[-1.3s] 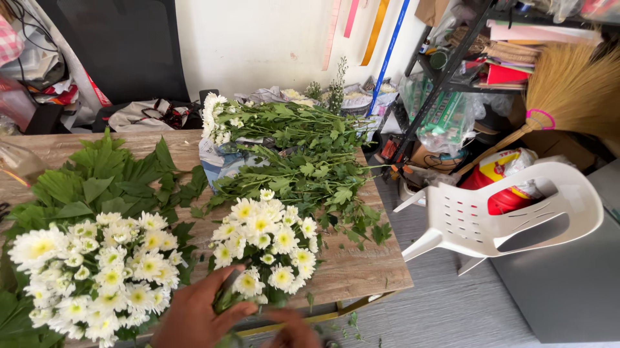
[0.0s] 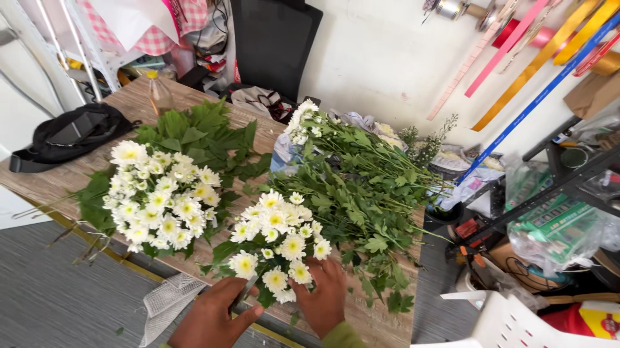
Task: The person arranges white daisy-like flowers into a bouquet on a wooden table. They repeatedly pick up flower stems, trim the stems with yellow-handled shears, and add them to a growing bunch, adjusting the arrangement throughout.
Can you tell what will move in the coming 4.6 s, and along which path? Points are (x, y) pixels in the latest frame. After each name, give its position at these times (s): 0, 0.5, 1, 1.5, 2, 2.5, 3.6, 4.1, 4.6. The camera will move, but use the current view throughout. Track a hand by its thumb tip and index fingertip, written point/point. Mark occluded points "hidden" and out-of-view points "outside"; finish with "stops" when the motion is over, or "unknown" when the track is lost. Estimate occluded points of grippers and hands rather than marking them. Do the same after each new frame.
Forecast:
yellow-handled cutter: (242, 294) (206, 318) (223, 297) (227, 292) (224, 293) (224, 292) hidden hidden hidden
left hand: (261, 307)/(251, 290) (257, 257)/(248, 237) (253, 234)/(256, 237) (254, 231)/(258, 240) (256, 232)/(259, 239) (261, 236)/(260, 242) (238, 275)/(243, 280) unknown
right hand: (293, 283)/(306, 265) (297, 275)/(305, 256) (303, 276)/(307, 259) (302, 271)/(301, 253) (297, 264)/(298, 249) (295, 265)/(297, 248) (372, 220)/(387, 203) (387, 175)/(387, 166) (403, 166)/(404, 156)

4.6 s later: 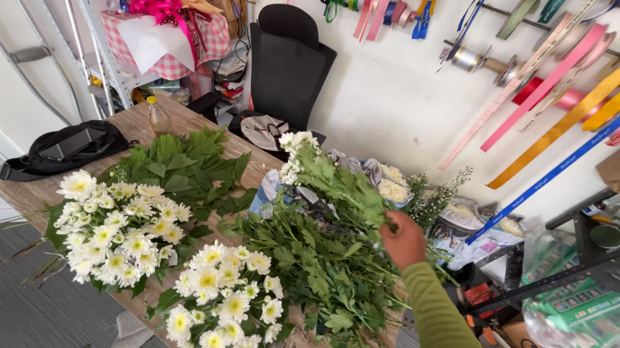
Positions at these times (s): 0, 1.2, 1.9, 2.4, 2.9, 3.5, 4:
yellow-handled cutter: hidden (300, 332) (223, 336) (246, 345) (266, 342) (162, 318) (130, 326)
leafy white flower stem: (344, 189) (347, 255) (265, 264) (284, 277) (268, 265) (202, 238) (180, 249)
small flower bud sprig: hidden hidden (327, 345) (326, 332) (325, 318) (280, 256) hidden
right hand: (381, 227)/(385, 216) (357, 318)/(354, 306) outside (305, 347)/(298, 342) (300, 336)/(298, 331) (272, 276)/(271, 272) (272, 291)/(261, 277)

